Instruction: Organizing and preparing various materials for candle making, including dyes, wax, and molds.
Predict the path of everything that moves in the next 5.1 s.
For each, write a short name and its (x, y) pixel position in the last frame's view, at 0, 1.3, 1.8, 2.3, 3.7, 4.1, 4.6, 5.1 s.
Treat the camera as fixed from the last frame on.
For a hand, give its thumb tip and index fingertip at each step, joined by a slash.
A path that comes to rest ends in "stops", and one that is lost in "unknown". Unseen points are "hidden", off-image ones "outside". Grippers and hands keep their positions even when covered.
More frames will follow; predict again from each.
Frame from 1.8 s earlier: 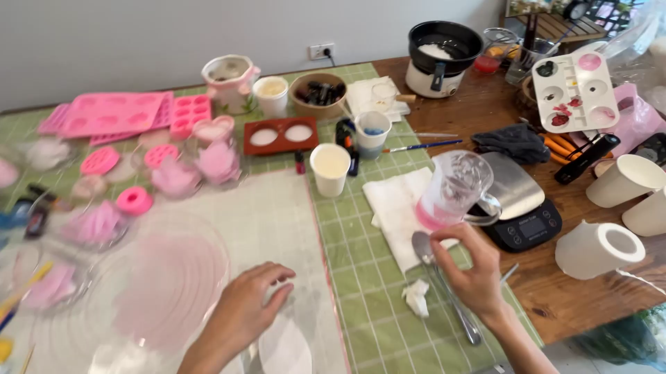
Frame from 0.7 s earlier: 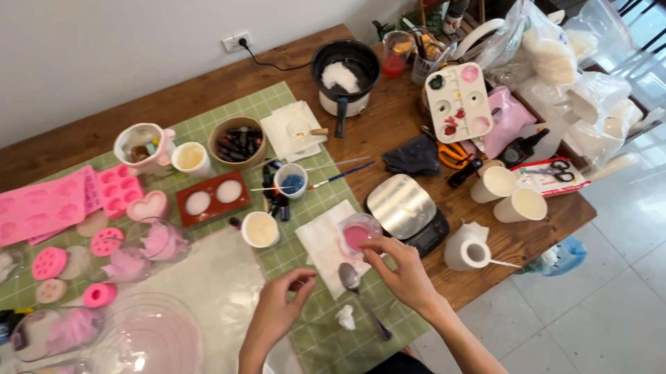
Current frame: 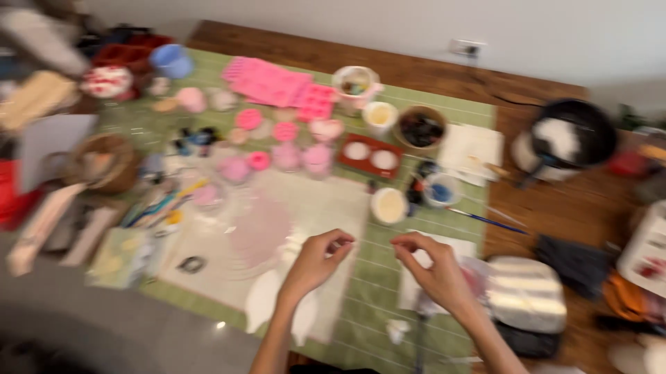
wooden chopsticks: hidden hidden hidden hidden (37, 155) (58, 165) (99, 186) (239, 222)
left hand: (349, 246)/(351, 240) (116, 192)/(119, 192) (19, 148)/(18, 147) (45, 155)/(41, 155) (35, 162)/(30, 158) outside (83, 183)/(88, 183) (178, 210)/(180, 208)
right hand: (399, 253)/(395, 243) (172, 212)/(176, 209) (79, 194)/(84, 186) (51, 191)/(56, 184) (33, 198)/(39, 194) (39, 192)/(46, 187) (103, 198)/(106, 184) (235, 231)/(238, 231)

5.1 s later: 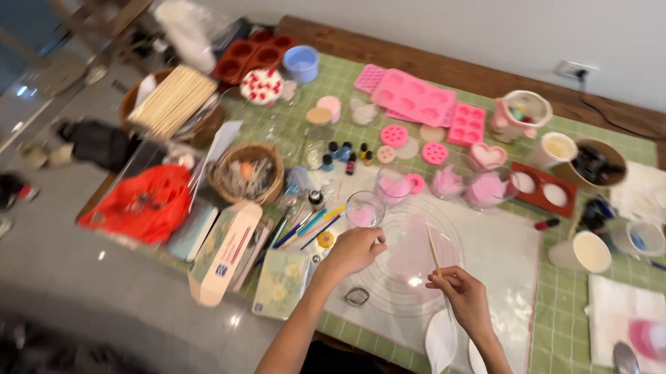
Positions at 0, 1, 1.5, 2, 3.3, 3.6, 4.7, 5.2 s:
wooden chopsticks: (438, 268) (413, 251) (386, 241) (374, 244) (523, 240) (565, 263) (494, 164) (469, 142)
teal colorant box: (193, 231) (193, 231) (221, 218) (195, 255) (448, 244) (496, 253) (446, 178) (426, 157)
pair of blue dye bottles: (330, 157) (330, 157) (330, 157) (330, 157) (330, 157) (330, 157) hidden (298, 105)
left hand: (385, 248)/(380, 244) (198, 217)/(198, 210) (195, 225)/(200, 232) (166, 271)/(178, 275) (410, 211)/(401, 220) (463, 211)/(449, 223) (332, 126)/(335, 121) (309, 107)/(308, 96)
right hand: (437, 278)/(435, 277) (413, 252)/(403, 248) (385, 242)/(376, 237) (374, 246)/(366, 244) (469, 264)/(488, 266) (540, 260)/(523, 277) (473, 169)/(469, 178) (452, 146)/(446, 161)

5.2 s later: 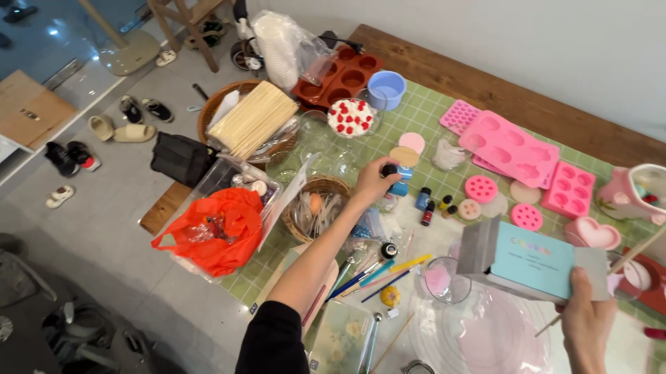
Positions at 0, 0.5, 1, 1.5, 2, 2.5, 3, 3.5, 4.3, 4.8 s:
wooden chopsticks: (608, 273) (624, 296) (636, 307) (631, 305) (657, 337) (657, 346) outside outside outside outside
teal colorant box: (531, 262) (539, 280) (549, 286) (546, 286) (568, 309) (569, 316) (578, 335) outside outside outside
pair of blue dye bottles: (395, 180) (399, 183) (391, 183) (383, 183) (377, 188) stops
bunch of small red and yellow dye bottles: (440, 210) (440, 210) (440, 210) (440, 210) (440, 210) (440, 210) (437, 207) (424, 203) (550, 352) outside
left hand: (401, 176)/(401, 163) (403, 171)/(397, 169) (386, 184)/(392, 177) (400, 193)/(408, 186) (412, 204)/(416, 189) (427, 199)/(432, 191) (426, 210)/(441, 189) (429, 209)/(430, 204) (565, 360)/(561, 349) outside
right hand: (582, 272)/(566, 282) (595, 291)/(577, 300) (606, 301)/(586, 311) (602, 300)/(582, 312) (625, 329)/(603, 339) (625, 334)/(601, 349) (637, 358)/(612, 367) outside outside outside

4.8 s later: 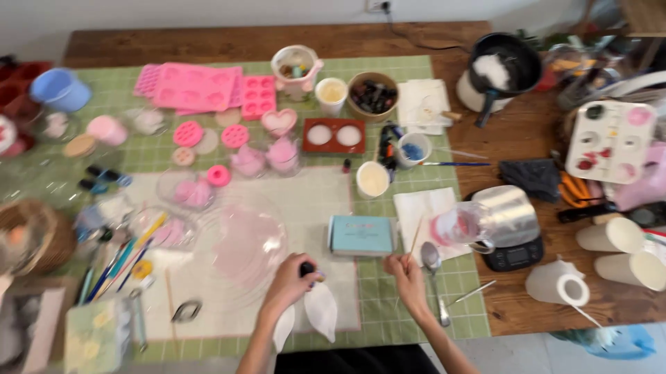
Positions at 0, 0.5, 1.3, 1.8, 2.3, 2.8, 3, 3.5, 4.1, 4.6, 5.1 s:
wooden chopsticks: (414, 243) (409, 217) (402, 173) (399, 187) (406, 175) (411, 167) (409, 169) (408, 171) (404, 171) (400, 174) (390, 179)
teal colorant box: (361, 235) (362, 233) (371, 218) (375, 218) (376, 218) (377, 217) (379, 218) (379, 217) (379, 219) (379, 217) (380, 227)
bunch of small red and yellow dye bottles: (310, 272) (340, 267) (365, 224) (382, 238) (397, 264) stops
left hand: (320, 275)/(314, 271) (344, 273)/(341, 263) (378, 225)/(370, 219) (391, 241)/(382, 232) (403, 278)/(402, 262) (380, 226)/(387, 212) (367, 229)/(366, 210) (368, 227)/(370, 217) (370, 217)/(368, 213) (368, 218)/(369, 215) (353, 228)/(356, 220)
right hand: (396, 257)/(398, 266) (385, 238)/(385, 242) (401, 197)/(394, 184) (403, 215)/(394, 191) (406, 200)/(397, 189) (408, 196)/(411, 192) (408, 197)/(411, 193) (407, 196)/(405, 193) (407, 198)/(404, 194) (402, 198)/(405, 194) (397, 192)/(385, 197)

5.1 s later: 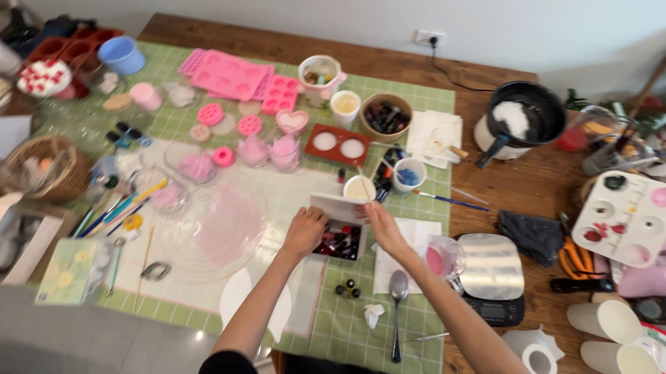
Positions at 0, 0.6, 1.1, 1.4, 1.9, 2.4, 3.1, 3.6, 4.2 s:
wooden chopsticks: (366, 191) (459, 203) (539, 156) (541, 128) (535, 103) (511, 95) (534, 81) (528, 95) (529, 99)
left hand: (320, 230)/(324, 223) (446, 231)/(454, 212) (549, 154)/(557, 152) (547, 122)/(555, 112) (529, 97)/(530, 104) (514, 94)/(514, 96) (540, 71)/(537, 77) (533, 90)/(529, 94) (521, 96)/(531, 100)
right hand: (368, 205)/(358, 208) (469, 182)/(453, 189) (539, 149)/(526, 136) (551, 132)/(531, 116) (548, 133)/(522, 127) (481, 150)/(469, 150) (472, 155)/(462, 153) (471, 155)/(464, 154) (474, 154)/(468, 154)

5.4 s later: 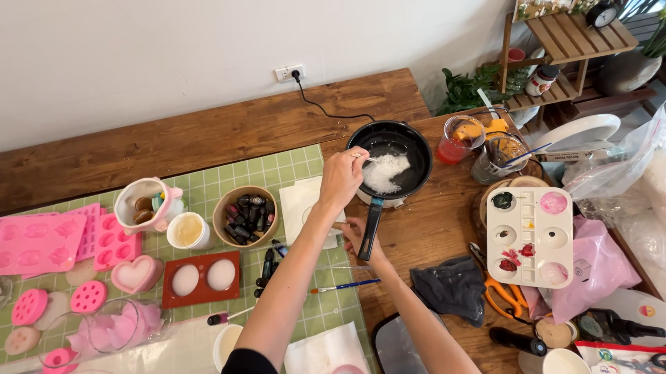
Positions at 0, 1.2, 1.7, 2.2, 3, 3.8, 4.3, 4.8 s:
wooden chopsticks: (368, 159) (299, 191) (303, 196) (275, 190) (352, 161) (379, 157) (395, 154) (403, 161)
small glass cup with wooden handle: (316, 218) (329, 221) (347, 216) (407, 226) stops
left hand: (364, 156)/(367, 155) (296, 182)/(297, 185) (294, 186)/(297, 186) (266, 182)/(271, 185) (324, 154)/(333, 155) (378, 156)/(382, 154) (397, 154)/(398, 157) (402, 163)/(403, 162)
right hand: (343, 226)/(346, 220) (355, 228)/(352, 225) (370, 232)/(368, 230) (427, 244)/(423, 244) (425, 246)/(422, 245) (384, 275)/(388, 276) (389, 258)/(393, 260) (406, 172)/(403, 153)

